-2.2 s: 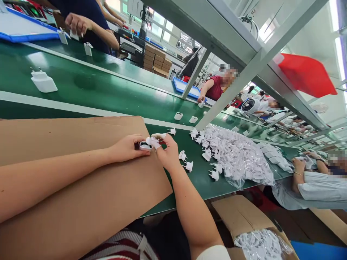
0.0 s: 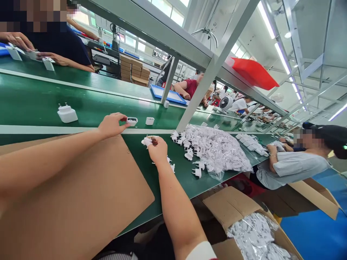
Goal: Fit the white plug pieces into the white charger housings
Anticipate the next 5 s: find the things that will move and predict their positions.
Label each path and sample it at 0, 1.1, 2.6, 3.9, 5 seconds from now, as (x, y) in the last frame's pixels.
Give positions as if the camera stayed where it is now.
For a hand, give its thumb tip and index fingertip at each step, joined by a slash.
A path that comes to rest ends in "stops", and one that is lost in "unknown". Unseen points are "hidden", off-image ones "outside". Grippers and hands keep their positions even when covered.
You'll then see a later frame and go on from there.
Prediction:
white charger housing: (132, 121) (129, 159) (117, 162) hidden hidden
white plug piece: (147, 142) (113, 156) (115, 158) hidden hidden
white charger housing: (150, 121) (150, 121) (150, 121) (77, 116) (110, 164)
white plug piece: (161, 163) (161, 163) (161, 163) (142, 151) (116, 159)
left hand: (130, 125)/(127, 122) (127, 164)/(128, 159) (127, 163)/(128, 160) (94, 118)/(87, 116) (126, 169)/(125, 163)
right hand: (146, 141)/(146, 138) (136, 156)/(129, 151) (135, 157)/(129, 152) (143, 149)/(145, 145) (126, 157)/(129, 144)

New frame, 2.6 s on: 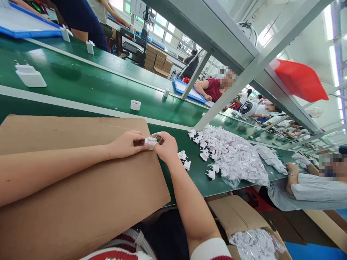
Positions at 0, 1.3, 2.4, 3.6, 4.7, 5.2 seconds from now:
white charger housing: (136, 105) (115, 96) (145, 146) (139, 147) (132, 117) (104, 96)
white plug piece: (182, 155) (168, 140) (152, 142) (141, 144) (133, 111) (104, 92)
left hand: (150, 148)/(150, 145) (125, 101)/(119, 97) (148, 153)/(147, 147) (147, 154)/(144, 152) (136, 123)/(134, 118) (116, 100)/(97, 84)
right hand: (156, 144)/(152, 138) (165, 137)/(166, 134) (152, 142)/(155, 131) (152, 148)/(143, 144) (161, 152)/(162, 139) (165, 146)/(162, 141)

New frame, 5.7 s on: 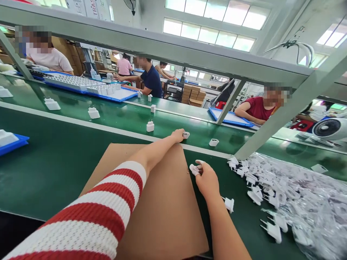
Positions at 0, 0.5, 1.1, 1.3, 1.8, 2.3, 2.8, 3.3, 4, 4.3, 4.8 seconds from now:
white charger housing: (186, 135) (197, 161) (178, 166) (176, 167) (175, 168) (174, 168) (159, 143) (149, 126) stops
white plug piece: (194, 170) (211, 163) (181, 166) (177, 166) (176, 166) (176, 166) (161, 139) (149, 123) stops
white charger housing: (214, 142) (214, 142) (214, 142) (214, 142) (214, 142) (214, 142) (214, 142) (214, 142) (194, 148) (195, 173) (185, 170)
white plug piece: (229, 204) (229, 204) (229, 204) (229, 204) (229, 204) (229, 204) (229, 204) (193, 170) (206, 164) (204, 165) (199, 168)
left hand: (189, 136)/(186, 134) (184, 162)/(181, 157) (185, 174)/(184, 168) (184, 174)/(183, 169) (184, 173)/(183, 171) (184, 173)/(183, 172) (171, 146)/(169, 143) (158, 129)/(151, 119) (187, 149)/(185, 143) (193, 178)/(191, 168) (193, 177)/(191, 171)
right hand: (196, 170)/(194, 162) (199, 160)/(199, 155) (188, 166)/(186, 162) (187, 168)/(183, 161) (189, 168)/(183, 163) (188, 169)/(183, 166) (215, 198)/(218, 182) (193, 171)/(190, 162) (204, 162)/(202, 158) (201, 164)/(201, 160) (197, 170)/(198, 164)

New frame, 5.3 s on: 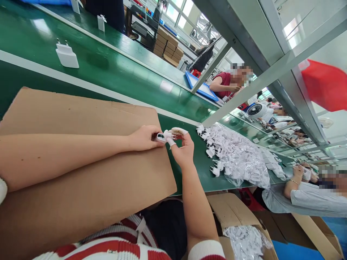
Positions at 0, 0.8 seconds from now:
right hand: (169, 138)/(172, 129) (169, 141)/(161, 135)

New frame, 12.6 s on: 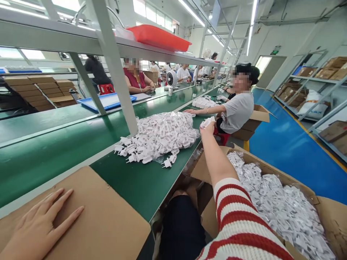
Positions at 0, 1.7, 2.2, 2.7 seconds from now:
clear bag of white plug pieces: (163, 135) (163, 135) (158, 142) (170, 139)
right hand: (212, 116)/(205, 117) (200, 125)/(201, 121) (191, 116)/(192, 112) (194, 122)/(194, 121)

